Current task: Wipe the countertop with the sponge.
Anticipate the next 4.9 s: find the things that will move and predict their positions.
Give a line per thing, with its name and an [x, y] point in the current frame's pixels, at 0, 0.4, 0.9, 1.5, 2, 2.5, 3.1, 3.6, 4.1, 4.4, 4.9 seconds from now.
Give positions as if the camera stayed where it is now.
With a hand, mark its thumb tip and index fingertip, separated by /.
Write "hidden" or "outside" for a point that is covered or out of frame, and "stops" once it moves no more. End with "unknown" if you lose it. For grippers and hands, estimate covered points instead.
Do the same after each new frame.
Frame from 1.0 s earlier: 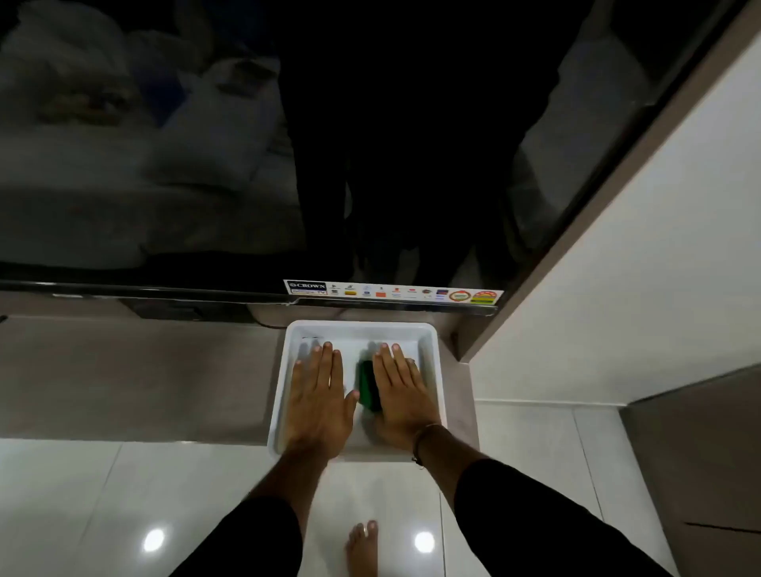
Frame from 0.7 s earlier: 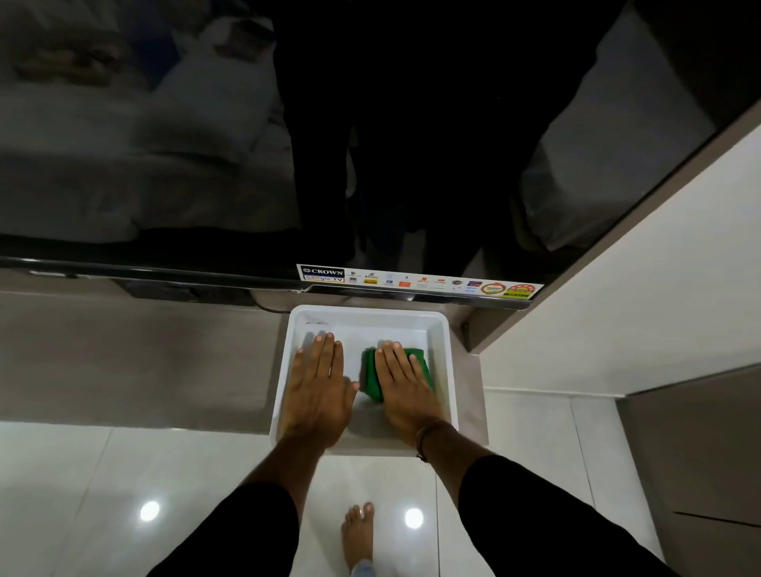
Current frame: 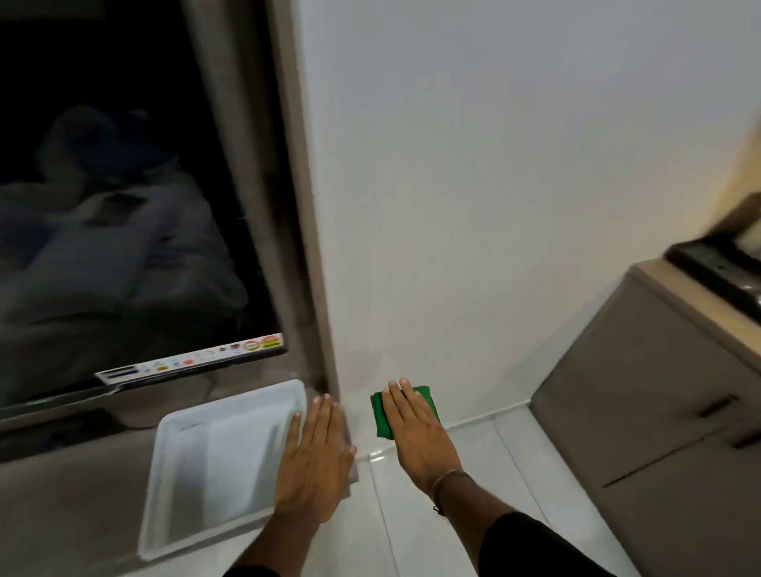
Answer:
green sponge cloth: [402, 410] [657, 447] outside outside outside outside outside outside outside outside outside
left hand: [354, 439]/[333, 411] [632, 454]/[593, 396] outside outside outside outside outside outside outside outside outside
right hand: [409, 428]/[392, 383] [659, 463]/[657, 412] outside outside outside outside outside outside outside outside outside

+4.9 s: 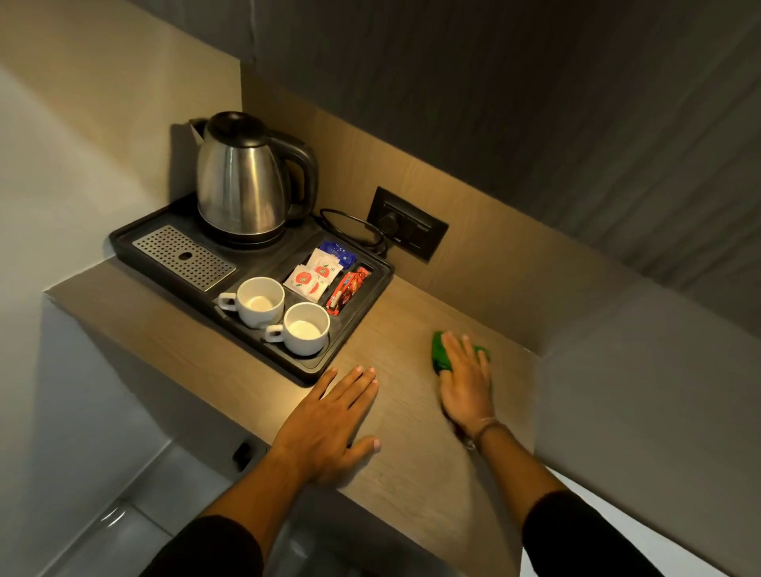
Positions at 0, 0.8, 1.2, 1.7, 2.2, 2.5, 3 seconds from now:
green sponge cloth: [457, 355] [455, 480] [421, 487] [438, 427] outside outside hidden
left hand: [381, 435]/[378, 377] [380, 436]/[375, 379] [377, 435]/[373, 381] [377, 442]/[371, 382] outside outside unknown
right hand: [443, 379]/[439, 338] [466, 502]/[452, 443] [422, 525]/[418, 458] [428, 449]/[433, 398] outside outside unknown

